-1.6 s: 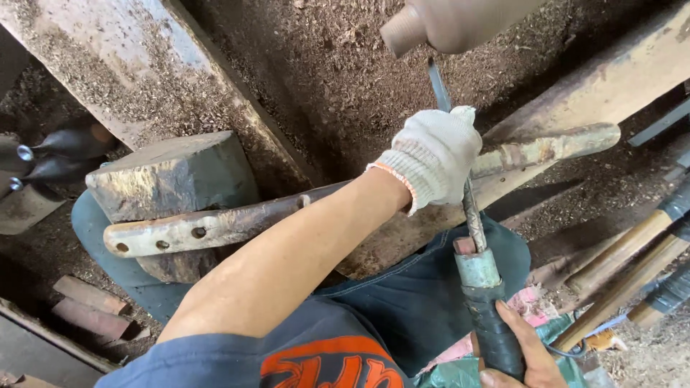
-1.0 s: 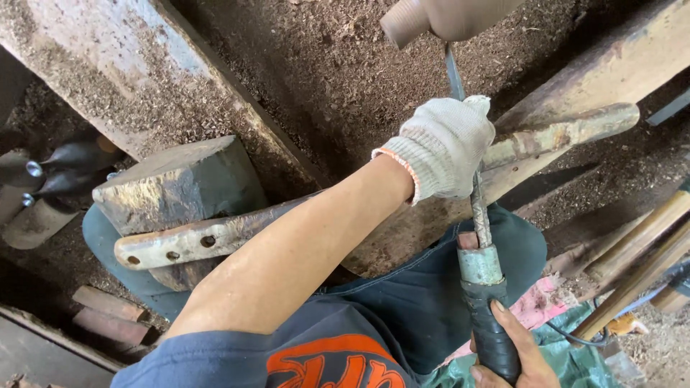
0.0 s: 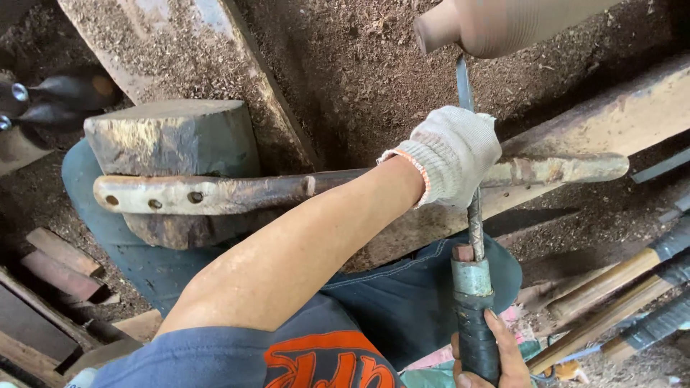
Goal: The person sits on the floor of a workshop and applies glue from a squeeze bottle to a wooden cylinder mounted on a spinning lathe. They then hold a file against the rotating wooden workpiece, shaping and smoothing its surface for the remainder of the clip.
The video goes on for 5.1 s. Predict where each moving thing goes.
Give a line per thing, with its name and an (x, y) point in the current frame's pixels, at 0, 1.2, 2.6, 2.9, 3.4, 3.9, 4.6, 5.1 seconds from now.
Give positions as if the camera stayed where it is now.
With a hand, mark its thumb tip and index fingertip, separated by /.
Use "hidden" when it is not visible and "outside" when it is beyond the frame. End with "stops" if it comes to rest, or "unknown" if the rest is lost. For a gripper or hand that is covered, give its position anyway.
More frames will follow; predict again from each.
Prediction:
long turning chisel with black taped handle: (477, 248) (459, 265) (484, 243) (475, 250) (475, 245) (471, 279) (520, 232) (521, 235)
wooden tool rest bar with holes and notches: (340, 181) (340, 181) (340, 181) (340, 181) (340, 181) (356, 177) (349, 185) (349, 185)
left hand: (458, 190)/(466, 166) (454, 194)/(463, 171) (459, 180)/(468, 160) (461, 183)/(469, 163) (470, 180)/(491, 154) (295, 178)/(288, 156) (479, 162)/(518, 116) (492, 172)/(492, 152)
right hand: (457, 377)/(489, 319) (415, 387)/(454, 338) (469, 380)/(497, 315) (446, 382)/(478, 325) (431, 370)/(465, 321) (511, 185)/(483, 172) (539, 368)/(555, 310) (524, 379)/(552, 314)

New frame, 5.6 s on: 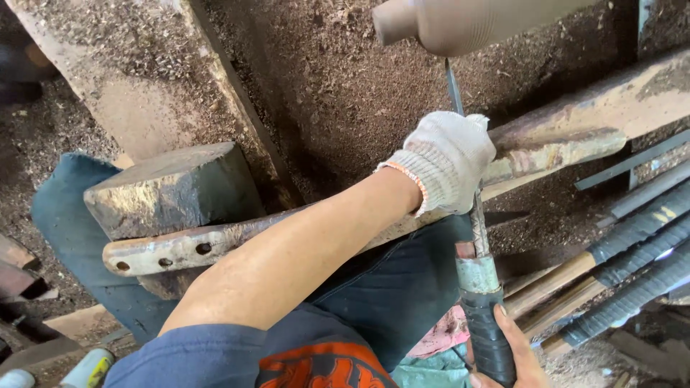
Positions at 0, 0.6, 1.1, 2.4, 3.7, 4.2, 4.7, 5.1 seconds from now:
long turning chisel with black taped handle: (481, 244) (480, 235) (473, 236) (481, 230) hidden hidden (463, 263) (442, 256)
left hand: (461, 191)/(462, 164) (454, 188)/(455, 165) (454, 185)/(457, 161) (450, 178)/(454, 161) (416, 114)/(438, 78) (388, 44)/outside (459, 182)/(476, 152) (424, 202)/(432, 180)
right hand: (470, 373)/(500, 313) (505, 293)/(482, 311) (462, 366)/(491, 308) (484, 362)/(512, 299) unknown

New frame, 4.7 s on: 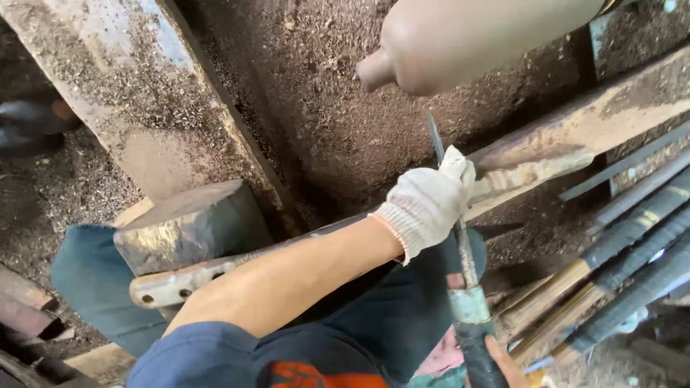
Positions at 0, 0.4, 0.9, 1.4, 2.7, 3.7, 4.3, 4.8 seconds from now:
long turning chisel with black taped handle: (469, 274) (448, 268) (448, 270) (455, 254) (463, 251) (461, 245) (457, 238) (455, 242)
left hand: (455, 198)/(469, 170) (424, 220)/(430, 198) (432, 213)/(436, 185) (431, 210)/(433, 184) (437, 200)/(438, 180) (432, 196)/(434, 164) (429, 199)/(433, 162) (426, 200)/(430, 157)
right hand: (486, 344)/(466, 346) (464, 342)/(445, 351) (460, 342)/(448, 341) (482, 311)/(456, 327) (481, 354)/(477, 329) (500, 305)/(465, 322) (468, 340)/(484, 293) (491, 367)/(493, 292)

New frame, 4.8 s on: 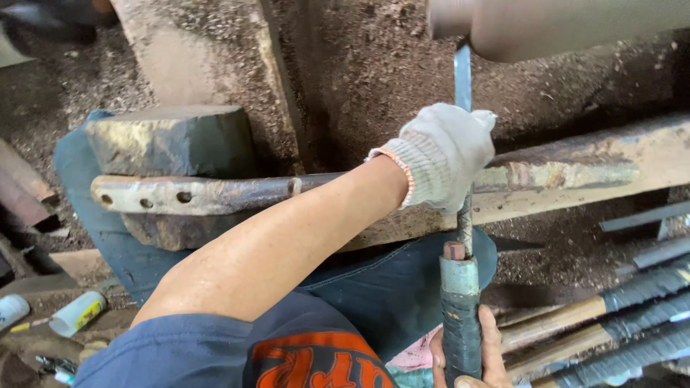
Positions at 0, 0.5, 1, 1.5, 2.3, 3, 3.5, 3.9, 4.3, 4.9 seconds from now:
long turning chisel with black taped handle: (465, 244) (468, 248) (460, 260) (479, 262) (481, 264) (462, 269) (486, 263) (503, 256) (504, 252) (488, 259)
left hand: (447, 188)/(465, 142) (453, 184)/(475, 143) (455, 202)/(468, 177) (483, 185)/(498, 153) (471, 202)/(480, 171) (466, 205)/(480, 178) (473, 202)/(478, 175) (469, 202)/(476, 177) (468, 191)/(479, 174) (471, 203)/(482, 174)
right hand: (464, 386)/(489, 310) outside/(485, 328) outside/(455, 342) unknown

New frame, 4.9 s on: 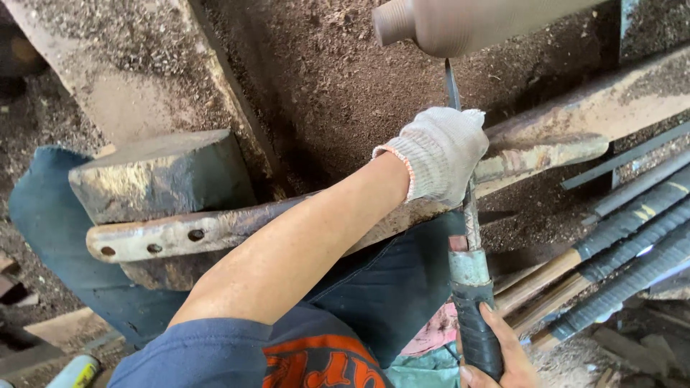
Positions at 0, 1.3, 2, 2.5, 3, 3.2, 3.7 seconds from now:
long turning chisel with black taped handle: (472, 239) (460, 232) (459, 232) (456, 231) (460, 234) (458, 233) (454, 238)
left hand: (449, 192)/(453, 164) (429, 173)/(426, 152) (436, 176)/(431, 150) (435, 173)/(434, 148) (434, 179)/(428, 150) (434, 180)/(429, 149) (437, 174)/(444, 145)
right hand: (462, 371)/(486, 311) (471, 349)/(487, 295) (464, 351)/(485, 294) (457, 351)/(479, 292) (465, 350)/(484, 293) (464, 349)/(481, 294) (445, 356)/(469, 299)

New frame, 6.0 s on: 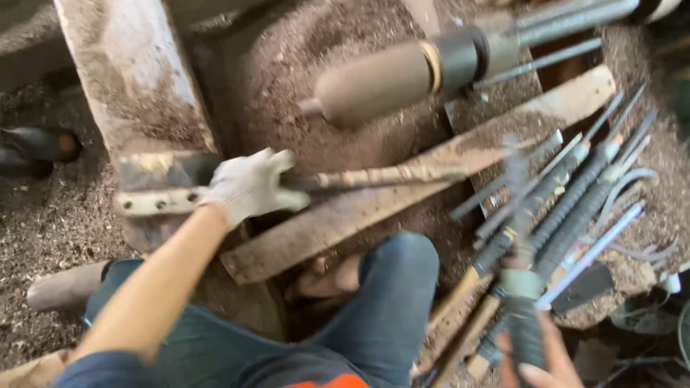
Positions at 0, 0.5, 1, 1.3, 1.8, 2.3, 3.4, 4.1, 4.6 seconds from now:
long turning chisel with black taped handle: hidden (441, 249) (431, 213) (432, 210) (424, 212) (416, 217) (409, 218) (412, 216) (419, 216)
wooden tool rest bar with holes and notches: (307, 183) (312, 185) (278, 203) stops
left hand: (306, 198)/(287, 147) (315, 196)/(314, 159) (392, 166)/(395, 151) (390, 164)/(387, 152) (389, 161)/(390, 152) (392, 164)/(395, 154) (392, 160)/(390, 149) (381, 166)/(379, 158) (383, 167)/(381, 157)

